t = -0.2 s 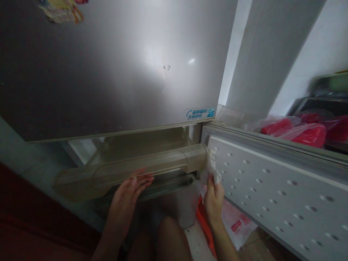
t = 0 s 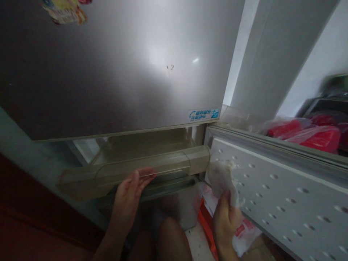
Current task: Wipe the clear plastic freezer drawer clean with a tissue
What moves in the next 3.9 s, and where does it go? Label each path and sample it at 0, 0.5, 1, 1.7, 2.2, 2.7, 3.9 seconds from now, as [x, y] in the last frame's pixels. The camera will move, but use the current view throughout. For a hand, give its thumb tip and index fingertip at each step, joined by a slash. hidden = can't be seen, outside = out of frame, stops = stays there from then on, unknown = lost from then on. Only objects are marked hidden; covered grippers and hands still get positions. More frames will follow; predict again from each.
white tissue: [223, 181] [203, 168] [194, 156] [187, 143] [184, 139] [183, 138] [193, 209]
shallow yellowish plastic freezer drawer: [140, 168] [143, 163] [147, 154] [146, 144] [147, 141] stops
left hand: [139, 170]/[150, 172] [137, 166]/[149, 170] [140, 152]/[150, 156] [144, 138]/[151, 142] [145, 134]/[151, 137] [144, 134]/[148, 136] [150, 151]/[153, 153]
right hand: [224, 192]/[217, 190] [199, 188]/[198, 170] [190, 173]/[189, 157] [186, 156]/[182, 142] [184, 152]/[180, 137] [183, 150]/[179, 137] [201, 208]/[196, 206]

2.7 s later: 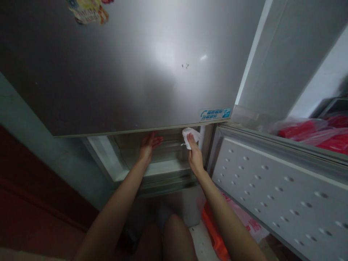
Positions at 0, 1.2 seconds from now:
white tissue: [191, 137] [201, 207]
left hand: [153, 132]/[156, 134] [158, 149]/[161, 151]
right hand: [190, 149]/[187, 136] [210, 207]/[203, 205]

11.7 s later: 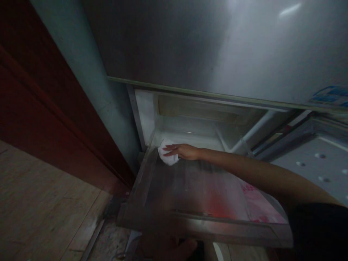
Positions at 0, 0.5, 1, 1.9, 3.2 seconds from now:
white tissue: hidden [168, 149] [174, 187] [172, 191] [178, 187]

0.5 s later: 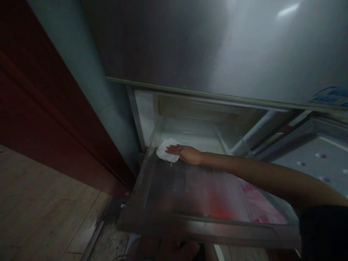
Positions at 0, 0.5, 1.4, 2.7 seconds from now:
white tissue: [168, 150] [175, 188] [173, 192] [179, 188]
right hand: [176, 157]/[166, 153] [184, 194]/[170, 199] [180, 202]/[168, 206] [188, 191]/[175, 197]

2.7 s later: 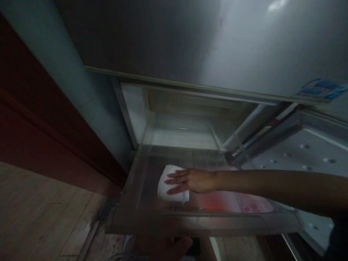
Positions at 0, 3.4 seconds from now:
white tissue: [173, 184] [175, 141]
right hand: [182, 186]/[169, 193] [183, 147]/[171, 145]

